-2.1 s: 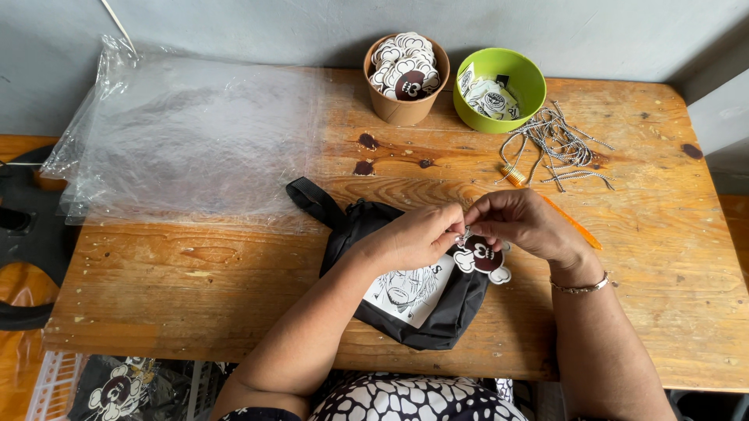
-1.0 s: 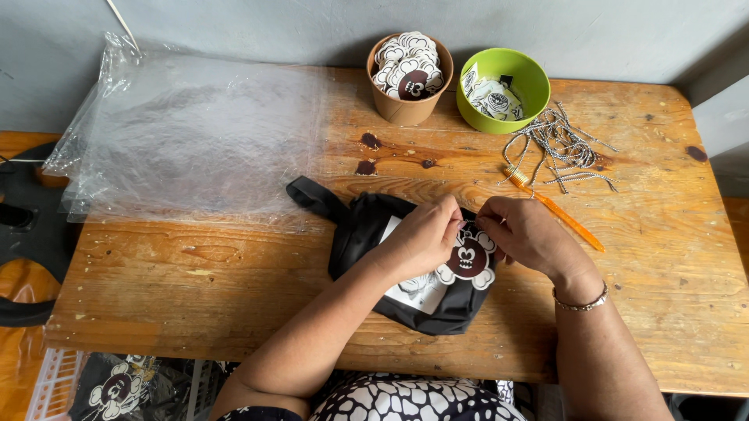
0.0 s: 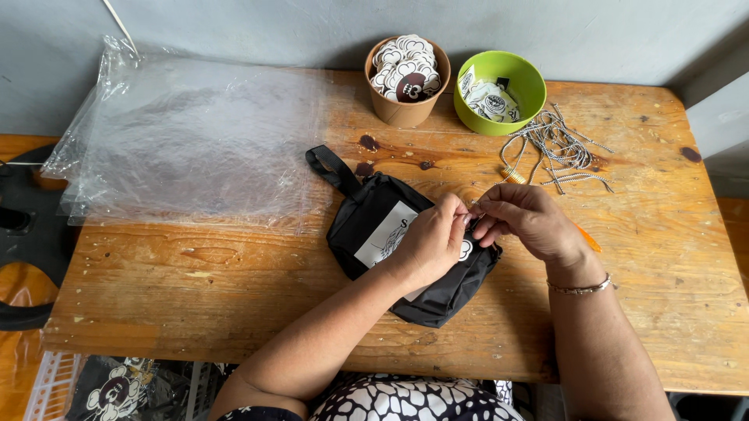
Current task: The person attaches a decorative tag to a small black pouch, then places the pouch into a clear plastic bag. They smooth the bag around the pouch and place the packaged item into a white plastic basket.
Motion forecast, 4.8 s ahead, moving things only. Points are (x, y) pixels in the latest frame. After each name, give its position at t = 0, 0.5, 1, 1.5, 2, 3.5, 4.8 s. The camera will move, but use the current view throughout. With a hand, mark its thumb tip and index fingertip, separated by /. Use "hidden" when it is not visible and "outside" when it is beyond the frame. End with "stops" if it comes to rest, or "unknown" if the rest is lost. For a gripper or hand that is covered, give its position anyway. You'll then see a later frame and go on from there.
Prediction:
black pouch with printed patch: (410, 249) (411, 250) (410, 251) (411, 251) (408, 255) (407, 261) (407, 265)
skull and crossbones tag: (461, 244) (463, 240) (466, 241) (460, 239) (461, 250) (462, 254) (438, 258)
left hand: (465, 217)/(462, 217) (472, 212)/(467, 218) (466, 231)/(467, 215) (461, 258)/(445, 238) (473, 267)/(476, 197) (473, 257)/(476, 198) (461, 227)/(459, 232)
right hand: (481, 207)/(475, 213) (466, 223)/(468, 225) (467, 222)/(470, 226) (477, 205)/(478, 207) (468, 233)/(467, 230) (478, 235)/(475, 233) (466, 232)/(466, 223)

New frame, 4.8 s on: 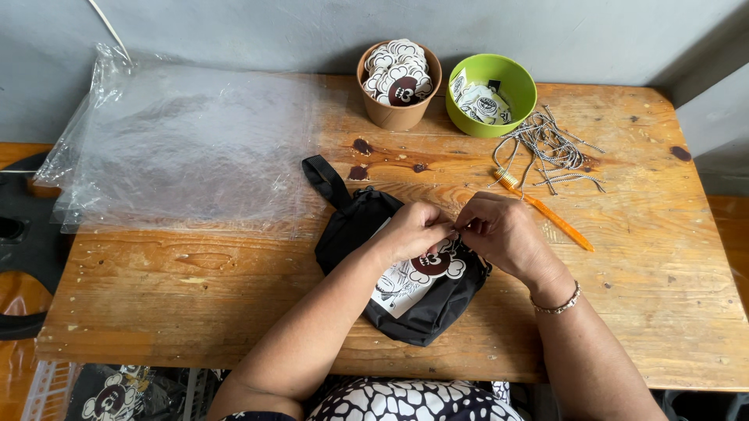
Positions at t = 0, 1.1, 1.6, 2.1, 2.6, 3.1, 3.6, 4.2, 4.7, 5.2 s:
black pouch with printed patch: (400, 268) (400, 268) (400, 268) (400, 268) (400, 268) (400, 268) (400, 268) (400, 268) (399, 268) (418, 244)
skull and crossbones tag: (432, 260) (432, 265) (435, 266) (438, 262) (438, 263) (438, 263) (440, 255) (436, 261) (435, 255) (452, 215)
left hand: (455, 229)/(453, 233) (455, 234)/(450, 240) (461, 238)/(453, 243) (459, 239)/(453, 225) (461, 234)/(460, 232) (465, 248)/(462, 241) (459, 218)/(462, 218) (449, 232)/(455, 230) (413, 228)/(408, 219) (416, 243)/(406, 226)
right hand: (460, 233)/(460, 225) (460, 229)/(457, 224) (455, 254)/(456, 246) (463, 232)/(459, 225) (465, 237)/(462, 230) (465, 243)/(464, 234) (457, 227)/(463, 228) (468, 262)/(469, 263) (445, 272)/(454, 244) (466, 272)/(456, 235)

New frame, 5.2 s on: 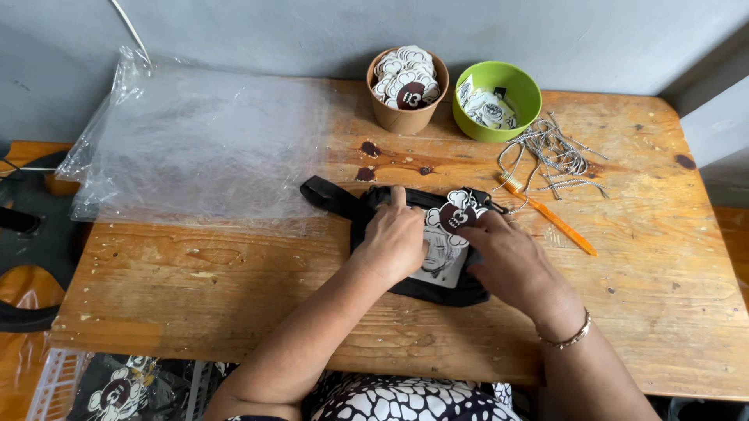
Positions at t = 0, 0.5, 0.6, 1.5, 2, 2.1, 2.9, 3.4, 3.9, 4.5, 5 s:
black pouch with printed patch: (424, 246) (434, 240) (434, 240) (434, 240) (434, 240) (434, 240) (434, 240) (434, 240) (439, 231) (445, 231) (447, 230)
skull and crossbones tag: (458, 218) (461, 201) stops
small white logo sticker: hidden hidden hidden hidden hidden hidden (443, 150) (405, 221) (419, 236) (419, 263) (414, 253)
left hand: (422, 244)/(412, 227) (483, 139)/(483, 138) (497, 108)/(499, 98) (486, 106)/(482, 99) (491, 100)/(484, 93) (497, 96)/(486, 88) (430, 147)/(434, 142) (392, 225)/(398, 212) (401, 260)/(390, 224) (423, 288)/(402, 236) (410, 269)/(398, 249)
right hand: (471, 273)/(461, 237) (528, 176)/(518, 170) (533, 121)/(525, 118) (487, 104)/(491, 93) (489, 112)/(497, 96) (484, 113)/(497, 97) (462, 151)/(453, 143) (418, 230)/(415, 220) (418, 228)/(414, 224) (423, 257)/(416, 251) (417, 247)/(414, 237)

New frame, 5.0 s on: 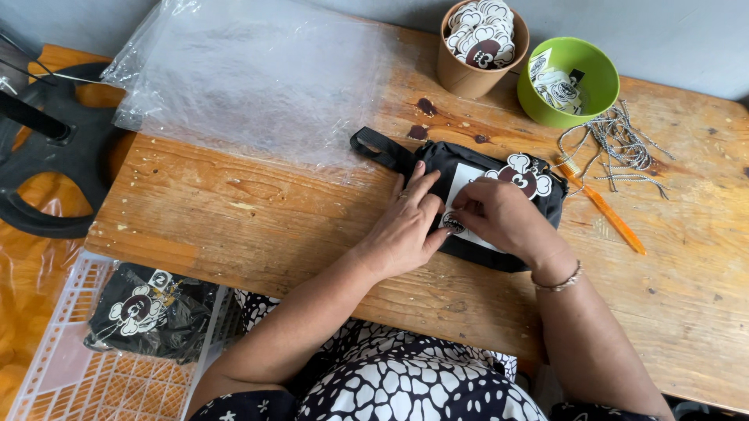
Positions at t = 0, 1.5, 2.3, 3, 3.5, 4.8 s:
black pouch with printed patch: (486, 206) (480, 264) (473, 245) (465, 239) stops
small white logo sticker: (453, 222) (448, 253) (448, 253) (436, 198) stops
left hand: (450, 236)/(440, 214) (461, 210)/(456, 188) (473, 171)/(473, 145) (450, 223)/(440, 210) (378, 122)/(353, 109) (367, 110)/(357, 115)
right hand: (459, 216)/(456, 206) (493, 201)/(500, 148) (494, 192)/(501, 182) (496, 194)/(515, 179) (494, 194)/(521, 179) (502, 194)/(523, 179)

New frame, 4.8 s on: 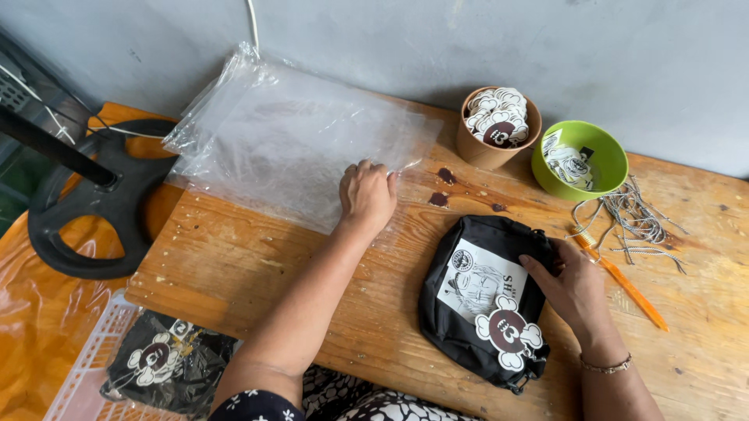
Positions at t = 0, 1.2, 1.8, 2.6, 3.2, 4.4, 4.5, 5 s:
black pouch with printed patch: (487, 296) (553, 309) (528, 313) (496, 275) (484, 262) (461, 251) (460, 251) (453, 245)
skull and crossbones tag: (508, 331) (594, 352) (564, 352) (509, 309) (497, 292) (480, 272) (479, 273) (473, 275)
small white logo sticker: (462, 261) (516, 279) (486, 284) (469, 237) (458, 224) (443, 218) stops
clear plastic bag: (307, 146) (374, 198) (380, 206) (405, 215) (394, 208) (377, 211) (377, 212) (385, 206)
left hand: (393, 177)/(383, 181) (455, 261)/(441, 263) (471, 245)/(460, 248) (480, 268)/(470, 268) (499, 256)/(477, 227) (460, 259)/(451, 242) (468, 263)/(451, 248) (471, 257)/(458, 259)
right hand: (521, 262)/(541, 247) (591, 256)/(597, 247) (554, 261)/(560, 248) (544, 237)/(559, 230) (523, 255)/(541, 235) (495, 273)/(510, 251) (480, 288)/(489, 274) (461, 296)/(466, 281)

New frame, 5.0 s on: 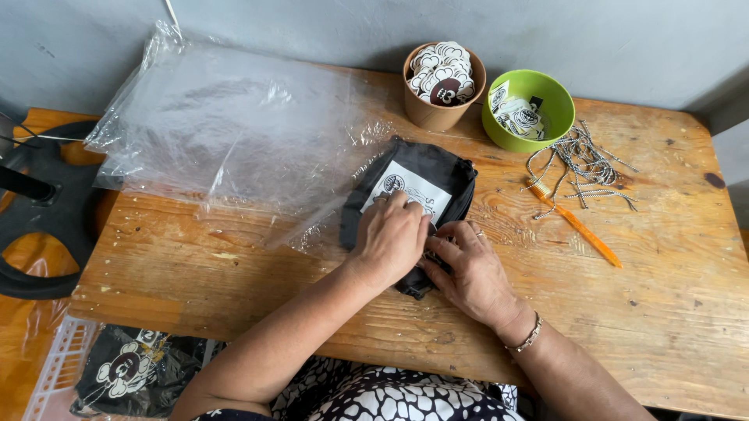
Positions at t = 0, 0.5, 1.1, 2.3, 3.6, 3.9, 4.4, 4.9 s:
black pouch with printed patch: (408, 213) (400, 213) (395, 211) (390, 209) (407, 222) (407, 222) (383, 198) (379, 190)
skull and crossbones tag: (428, 240) (430, 238) (421, 230) (417, 230) (443, 259) (428, 252) (388, 213) (379, 211)
small white logo sticker: (393, 185) (385, 183) (380, 180) (376, 180) (399, 195) (396, 192) (373, 165) (368, 161)
clear plastic bag: (334, 181) (325, 180) (324, 177) (326, 177) (364, 190) (361, 190) (356, 183) (349, 181)
left hand: (428, 222)/(416, 226) (469, 250)/(424, 189) (432, 233)/(420, 180) (425, 218)/(421, 181) (451, 287)/(449, 216) (419, 265)/(421, 246) (434, 261)/(434, 249) (478, 206)/(465, 173)
right hand: (420, 263)/(423, 247) (468, 208)/(462, 195) (454, 211)/(472, 181) (433, 212)/(427, 201) (486, 262)/(479, 242) (441, 275)/(437, 266) (429, 273)/(432, 258) (435, 253)/(432, 239)

